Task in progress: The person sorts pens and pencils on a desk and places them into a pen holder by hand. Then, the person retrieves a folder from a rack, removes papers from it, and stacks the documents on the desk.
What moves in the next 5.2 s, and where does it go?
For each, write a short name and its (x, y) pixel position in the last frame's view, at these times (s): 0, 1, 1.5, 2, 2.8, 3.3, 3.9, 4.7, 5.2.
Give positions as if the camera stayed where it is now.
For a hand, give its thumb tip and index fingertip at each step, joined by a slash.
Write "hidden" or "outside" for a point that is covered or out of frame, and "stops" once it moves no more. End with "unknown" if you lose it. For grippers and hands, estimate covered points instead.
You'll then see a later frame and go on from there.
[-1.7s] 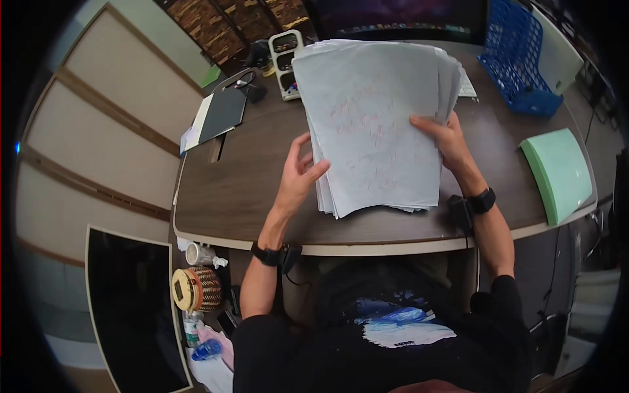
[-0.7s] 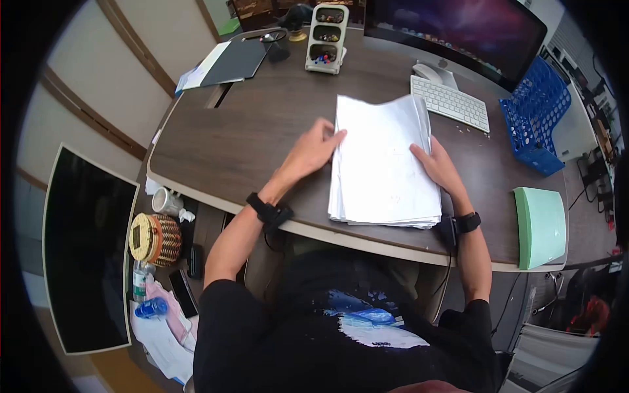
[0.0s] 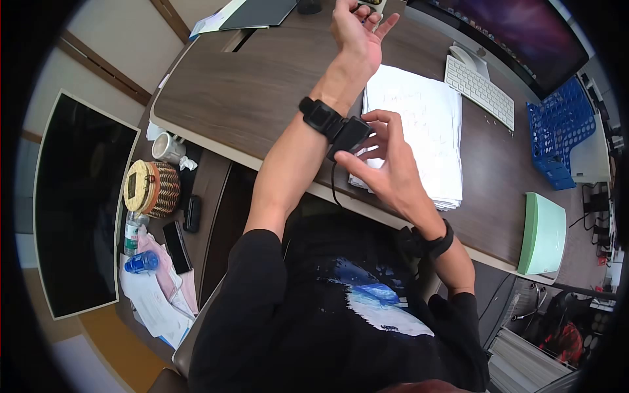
left hand: (353, 1)/(357, 11) (388, 24)/(381, 17) (367, 16)/(364, 13) (356, 8)/(351, 6) outside outside outside (469, 219)/(460, 176) (462, 227)/(461, 193)
right hand: (339, 156)/(362, 119) (334, 128)/(355, 117) (338, 110)/(351, 111) (335, 113)/(342, 123) (345, 120)/(346, 122) (330, 144)/(340, 137) (321, 163)/(337, 148) (519, 83)/(497, 77) (512, 98)/(496, 95)

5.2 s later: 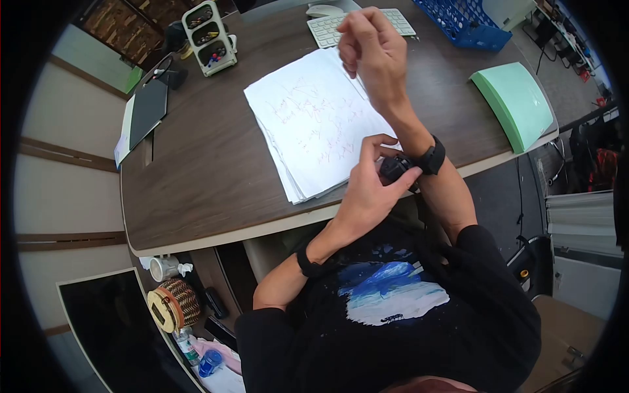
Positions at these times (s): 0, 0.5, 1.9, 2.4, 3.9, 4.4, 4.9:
sheet with red scribbles: (316, 122) (316, 122) (334, 121) (345, 112) (407, 94) (389, 129) (389, 129)
sheet with printed square diagram: hidden hidden hidden (291, 139) (291, 139) (291, 139) (321, 126)
left hand: (414, 172)/(391, 140) (270, 90)/(264, 87) (272, 114)/(261, 104) (273, 114)/(261, 105) (273, 113)/(261, 103) (276, 111)/(260, 104) (276, 109)/(257, 105)
right hand: (350, 20)/(337, 32) (373, 63)/(376, 75) (357, 89)/(366, 90) (361, 84)/(371, 86) (452, 75)/(452, 68) (369, 75)/(379, 78) (359, 88)/(369, 91)

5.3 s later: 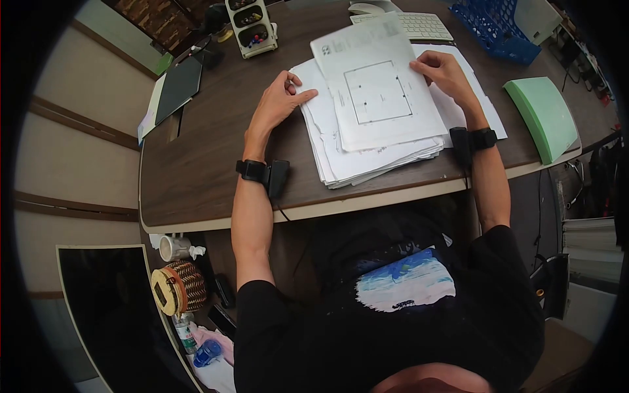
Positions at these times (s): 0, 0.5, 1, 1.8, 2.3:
sheet with printed square diagram: (377, 86) (434, 73) (446, 76) (449, 88) (452, 92)
sheet with dense black handwriting: (322, 118) (322, 118) (322, 118) (352, 94) (359, 84)
left hand: (316, 95)/(297, 89) (313, 92)/(291, 73) (310, 93)/(290, 74) (294, 76)/(287, 73) (294, 70)/(291, 66)
right hand: (413, 66)/(416, 70) (467, 67)/(465, 63) (482, 72)/(480, 64) (479, 74)/(478, 64) (410, 63)/(407, 61)

